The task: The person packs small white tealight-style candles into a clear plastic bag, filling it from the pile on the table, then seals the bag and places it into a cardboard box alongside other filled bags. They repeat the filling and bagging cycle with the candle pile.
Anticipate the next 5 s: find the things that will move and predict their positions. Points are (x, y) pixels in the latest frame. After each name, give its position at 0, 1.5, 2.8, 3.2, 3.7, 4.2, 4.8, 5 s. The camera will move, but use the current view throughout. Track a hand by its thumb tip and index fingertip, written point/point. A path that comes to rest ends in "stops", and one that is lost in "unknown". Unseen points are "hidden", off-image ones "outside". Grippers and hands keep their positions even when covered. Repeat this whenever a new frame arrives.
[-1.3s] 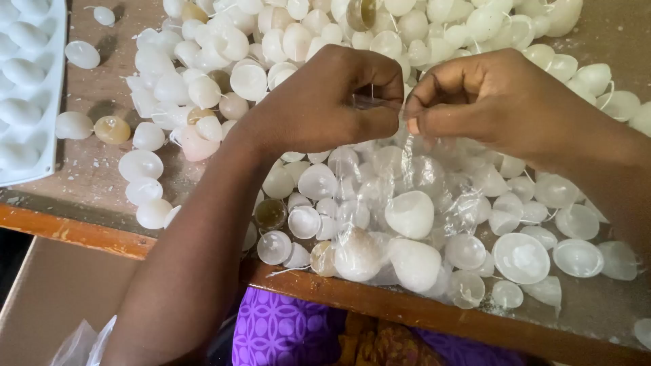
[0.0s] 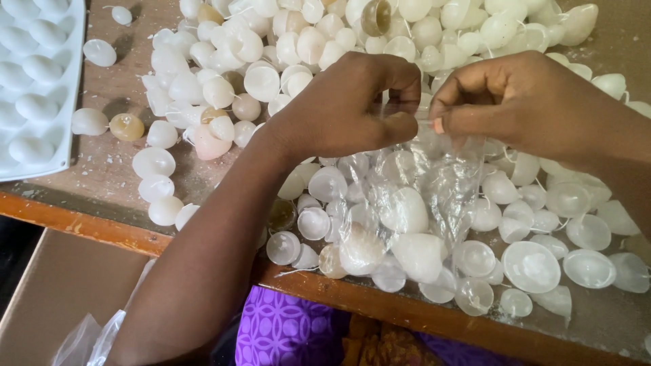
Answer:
clear plastic bag of three candles: (405, 203) (400, 191) outside (163, 327) (165, 330) (170, 326) (167, 314) (152, 318)
left hand: (401, 126)/(394, 116) (409, 110)/(403, 105) outside/(88, 335) (155, 325)/(171, 313) (163, 328)/(174, 315) (163, 324)/(166, 313) (120, 315)/(169, 303) (138, 312)/(162, 294)
right hand: (443, 125)/(441, 132) (452, 92)/(460, 112) (81, 351)/(92, 331) (181, 312)/(180, 291) (174, 314)/(183, 301) (191, 304)/(188, 290) (182, 298)/(192, 292) (177, 299)/(189, 300)

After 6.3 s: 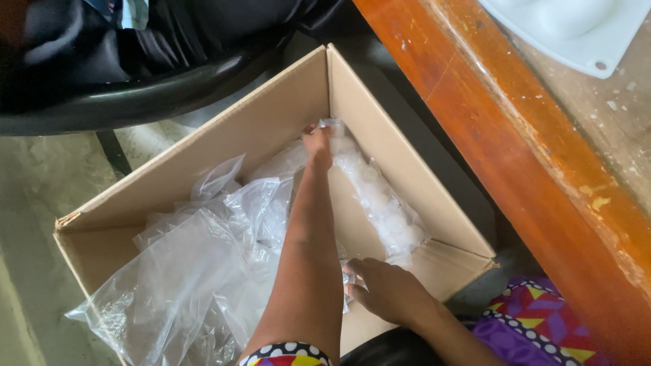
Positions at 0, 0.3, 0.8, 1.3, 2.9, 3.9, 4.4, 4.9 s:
clear plastic bag of three candles: (328, 132) (329, 132) (324, 125) (338, 117) stops
clear plastic zip bag: hidden hidden hidden hidden hidden (302, 239) (316, 203) outside
left hand: (325, 127)/(315, 125) (314, 136)/(310, 129) (341, 151)/(339, 130) (346, 176)/(342, 157) outside (317, 218)/(324, 211) (352, 145)/(345, 148) unknown
right hand: (349, 290)/(350, 269) (349, 292)/(349, 271) (351, 271)/(353, 242) (402, 221)/(396, 200) outside unknown

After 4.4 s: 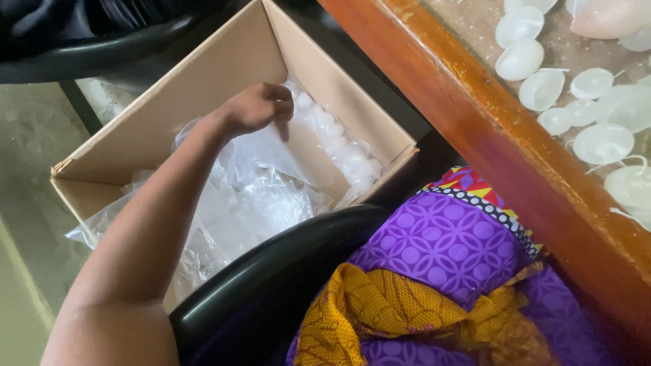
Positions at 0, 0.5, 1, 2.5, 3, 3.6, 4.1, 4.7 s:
clear plastic zip bag: (267, 161) (495, 219) outside outside outside outside outside outside
left hand: (287, 111)/(285, 116) (590, 113)/(604, 90) outside (562, 324)/(518, 306) outside outside outside (507, 339)/(505, 355)

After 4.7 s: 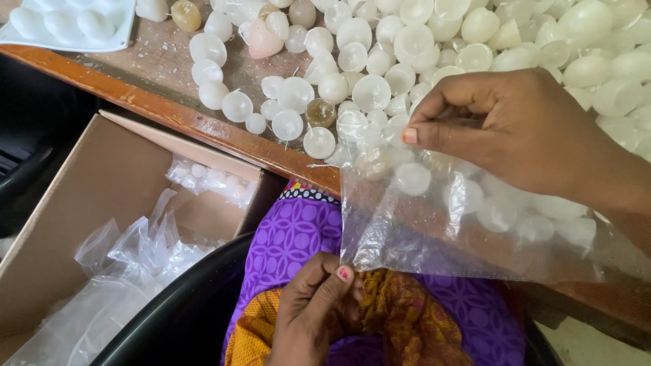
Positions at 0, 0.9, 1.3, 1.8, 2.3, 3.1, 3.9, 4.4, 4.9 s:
clear plastic zip bag: (458, 203) (380, 178) (348, 216) (374, 224) (377, 215) (361, 195) (490, 199) (448, 174) (444, 183)
left hand: (346, 271)/(353, 285) (339, 218)/(345, 214) (204, 177)/(185, 172) (362, 171)/(308, 68) (357, 163)/(299, 57) (402, 213)/(289, 55) (430, 190)/(421, 116) (422, 80)/(420, 28) (439, 99)/(430, 83)
right hand: (415, 144)/(420, 137) (438, 111)/(444, 88) (408, 184)/(398, 127) (434, 178)/(424, 78) (439, 145)/(438, 59) (452, 145)/(393, 130) (507, 47)/(479, 46) (505, 64)/(509, 38) (508, 84)/(493, 77)

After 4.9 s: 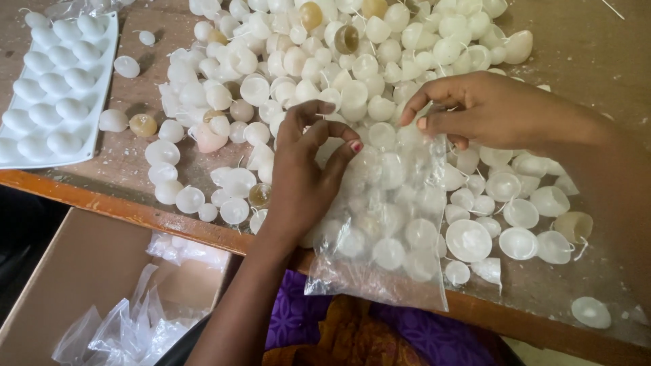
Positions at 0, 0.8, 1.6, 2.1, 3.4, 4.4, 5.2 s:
clear plastic zip bag: (381, 219) (392, 233) (399, 227) (405, 226) (121, 222) (332, 218) (373, 237)
off-white dome candle: hidden hidden hidden hidden hidden (427, 117) (368, 239)
left hand: (359, 150)/(351, 139) (364, 143)/(360, 145) (380, 157)/(382, 151) (382, 167)/(387, 163) (26, 190)/(50, 194) (308, 188)/(302, 177) (356, 196)/(359, 174)
right hand: (417, 130)/(409, 124) (369, 72)/(367, 54) (469, 48)/(455, 38) (365, 63)/(352, 58) (418, 87)/(409, 90) (414, 167)/(401, 117) (413, 79)/(413, 74)

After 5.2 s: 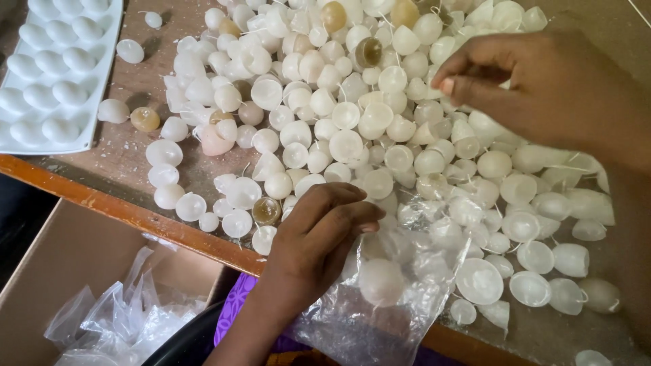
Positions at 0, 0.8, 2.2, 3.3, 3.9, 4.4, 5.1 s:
clear plastic zip bag: (387, 280) (328, 266) (402, 292) (525, 270) (545, 287) (524, 303) (499, 295)
off-white dome candle: (381, 282) (350, 278) (404, 301) (508, 315) (528, 323) (505, 341) (482, 332)
white dome candle: (492, 112) (492, 112) (380, 253) (436, 250) (453, 258) (443, 273) (437, 266)
white dome candle with wick: (646, 166) (646, 166) (646, 166) (646, 166) (554, 158) (536, 242) (516, 212)
left hand: (371, 228)/(378, 208) (275, 193)/(285, 185) (375, 230)/(375, 215) (484, 164)/(483, 165) (513, 188)/(506, 182) (525, 218)/(526, 206) (506, 218)/(470, 159)
right hand: (447, 97)/(446, 88) (504, 109)/(507, 91) (463, 267)/(449, 267) outside (585, 173)/(546, 135) (573, 213)/(543, 211) (558, 223)/(553, 218)

